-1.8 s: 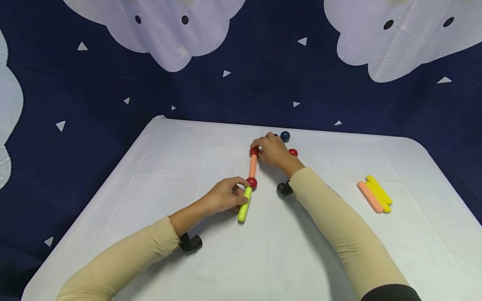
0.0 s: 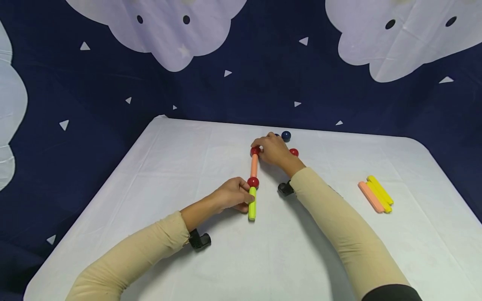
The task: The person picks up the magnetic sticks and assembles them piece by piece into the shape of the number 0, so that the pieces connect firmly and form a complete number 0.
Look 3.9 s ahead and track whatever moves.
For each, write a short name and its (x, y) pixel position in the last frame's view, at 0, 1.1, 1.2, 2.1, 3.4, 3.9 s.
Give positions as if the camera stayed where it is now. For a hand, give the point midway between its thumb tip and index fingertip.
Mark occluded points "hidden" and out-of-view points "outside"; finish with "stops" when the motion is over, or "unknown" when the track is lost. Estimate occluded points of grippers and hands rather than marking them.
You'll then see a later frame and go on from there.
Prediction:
green magnetic ball: hidden (279, 145) (279, 145) (285, 144) (287, 206) (270, 219)
left hand: (252, 196) (252, 181) (254, 182) (258, 183) (258, 178) (259, 177)
right hand: (256, 150) (283, 142) (282, 143) (286, 141) (287, 208) (270, 220)

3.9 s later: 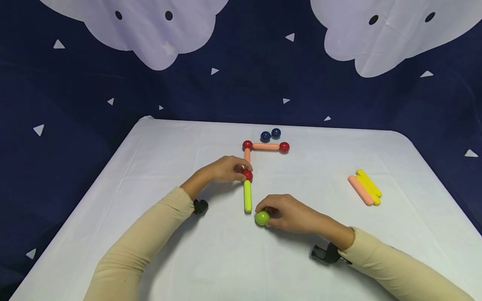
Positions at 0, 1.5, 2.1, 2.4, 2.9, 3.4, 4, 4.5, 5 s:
green magnetic ball: (262, 218) (245, 217) stops
salmon pink magnetic stick: (361, 191) (361, 191) (361, 191) (359, 188) (356, 185) (352, 190) (334, 192) (307, 200) (281, 210)
left hand: (250, 176) (250, 174) (249, 172) (241, 174) (244, 216) (247, 217) stops
right hand: (262, 219) (247, 219) (288, 203) (331, 185) (355, 187) (350, 188) (332, 192) (305, 199) (280, 211)

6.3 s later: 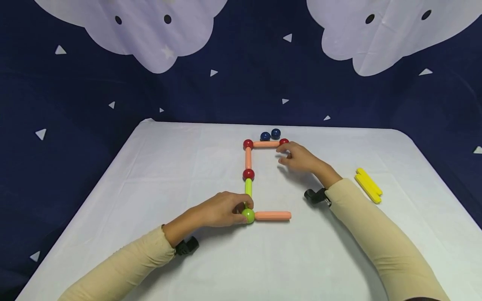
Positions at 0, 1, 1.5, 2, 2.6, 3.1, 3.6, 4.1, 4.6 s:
dark blue magnetic ball: (276, 134) (276, 134) (282, 135) (289, 137) (304, 134) (309, 168) (310, 203) (303, 212) (297, 217)
right hand: (280, 155) (279, 129) (284, 131) (290, 132) (302, 135) (309, 169) (309, 205) (303, 213) (297, 221)

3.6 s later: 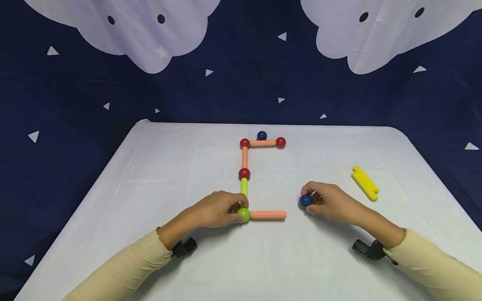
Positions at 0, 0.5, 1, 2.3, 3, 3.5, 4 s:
dark blue magnetic ball: (306, 201) (299, 211) (294, 217) stops
left hand: (245, 218) (246, 218) (246, 217) (243, 171) (248, 174) stops
right hand: (306, 204) (300, 212) (294, 220) (293, 219) (293, 219) (301, 209) (362, 181)

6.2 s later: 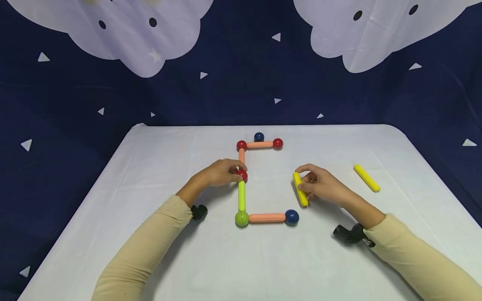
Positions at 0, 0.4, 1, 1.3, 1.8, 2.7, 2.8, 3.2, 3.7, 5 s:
yellow magnetic stick: (300, 190) (292, 189) (290, 192) (288, 193) stops
dark blue magnetic ball: (259, 137) (259, 137) (259, 137) (259, 137) (259, 137) (259, 137) (259, 137) (259, 137) (259, 137) (266, 127)
right hand: (299, 181) (292, 180) (289, 183) (289, 184) (286, 185) (287, 169) (286, 162) (274, 138) (263, 132) (265, 128)

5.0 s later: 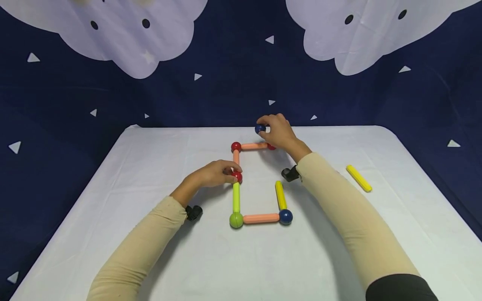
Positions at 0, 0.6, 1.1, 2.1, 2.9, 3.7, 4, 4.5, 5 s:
dark blue magnetic ball: (260, 129) (274, 171) (276, 174) stops
yellow magnetic stick: (359, 178) (359, 178) (359, 178) (359, 178) (359, 178) (358, 178) (356, 177) (329, 165) (305, 156)
right hand: (259, 129) (275, 172) (278, 185) (281, 178) (350, 166) (356, 171) (353, 170) (326, 158) (302, 148)

